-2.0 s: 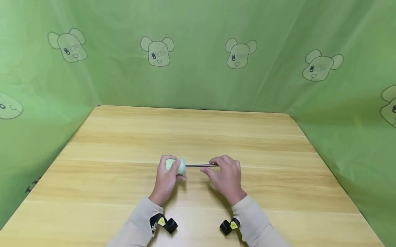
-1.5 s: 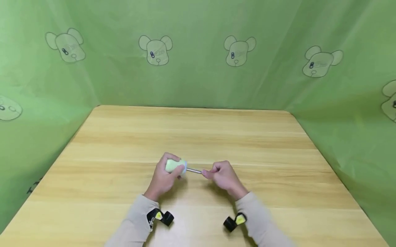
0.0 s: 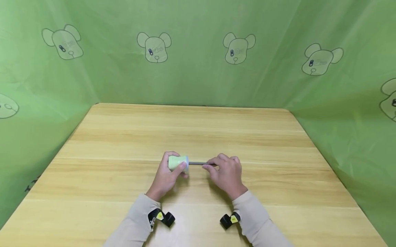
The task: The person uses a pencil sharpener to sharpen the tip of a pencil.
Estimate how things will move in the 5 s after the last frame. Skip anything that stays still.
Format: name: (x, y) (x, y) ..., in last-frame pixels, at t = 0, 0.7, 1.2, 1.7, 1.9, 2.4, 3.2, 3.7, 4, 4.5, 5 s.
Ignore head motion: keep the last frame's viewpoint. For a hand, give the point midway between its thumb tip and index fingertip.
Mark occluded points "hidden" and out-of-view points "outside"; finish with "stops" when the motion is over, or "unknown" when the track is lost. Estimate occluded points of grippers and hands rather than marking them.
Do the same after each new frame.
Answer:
green pencil sharpener with blue cap: (178, 163) (180, 164) (180, 157) (181, 155) (172, 150) (168, 147) (171, 146) (172, 150) (172, 152) (172, 154) (174, 156)
dark pencil: (208, 163) (208, 164) (207, 159) (207, 156) (213, 152) (218, 151) (229, 150) (231, 155) (231, 157) (229, 163) (228, 164)
left hand: (193, 160) (196, 165) (200, 157) (201, 155) (194, 150) (189, 146) (187, 145) (185, 147) (185, 149) (185, 151) (187, 153)
right hand: (215, 165) (213, 164) (210, 159) (211, 156) (219, 153) (225, 151) (235, 144) (240, 146) (239, 148) (236, 154) (235, 157)

